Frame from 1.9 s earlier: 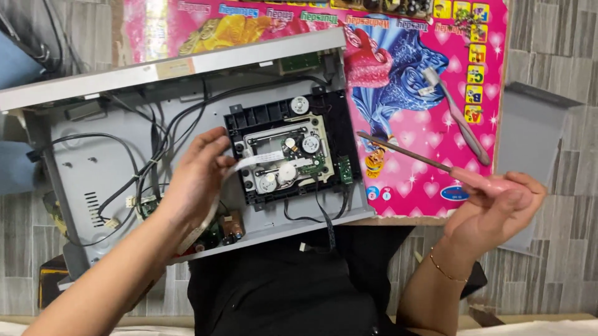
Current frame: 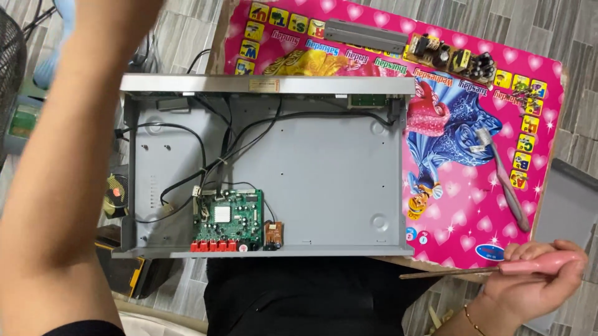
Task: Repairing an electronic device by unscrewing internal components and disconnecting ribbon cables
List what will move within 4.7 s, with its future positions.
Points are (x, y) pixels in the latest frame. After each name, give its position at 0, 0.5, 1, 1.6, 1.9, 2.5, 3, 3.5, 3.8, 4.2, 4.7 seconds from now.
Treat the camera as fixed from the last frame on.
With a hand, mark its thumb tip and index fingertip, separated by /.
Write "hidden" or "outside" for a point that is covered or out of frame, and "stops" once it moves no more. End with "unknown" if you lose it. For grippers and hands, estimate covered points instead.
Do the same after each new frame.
black DVD drive mechanism: hidden (256, 23) (244, 31) (250, 41) (256, 64) (256, 64) (256, 64) (256, 64) (256, 64) (256, 64) hidden
pink-handled screwdriver: (497, 269) (487, 259) (497, 261) (505, 265) (509, 248) (487, 233) (503, 262) (500, 256) (501, 260) (503, 262) (469, 235)
bundle of black cables: (221, 161) (221, 161) (221, 161) (221, 161) (221, 161) (228, 171) (208, 162) (224, 173) stops
right hand: (583, 268)/(561, 246) (574, 255)/(558, 235) (583, 269)/(568, 243) (586, 262)/(567, 243) (583, 255)/(550, 253) (568, 251)/(539, 238) (580, 283)/(567, 254) (571, 274)/(544, 264) (575, 281)/(548, 265) (575, 282)/(547, 266) (550, 253)/(531, 227)

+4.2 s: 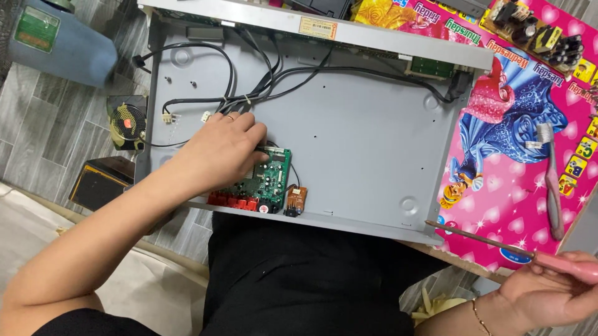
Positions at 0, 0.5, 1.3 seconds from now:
pink-handled screwdriver: (531, 255) (509, 217) (444, 177)
left hand: (263, 156)/(256, 140) (268, 165)/(266, 141) (220, 171)/(211, 167)
right hand: outside/(582, 266) outside/(588, 218) (527, 206)/(528, 184)

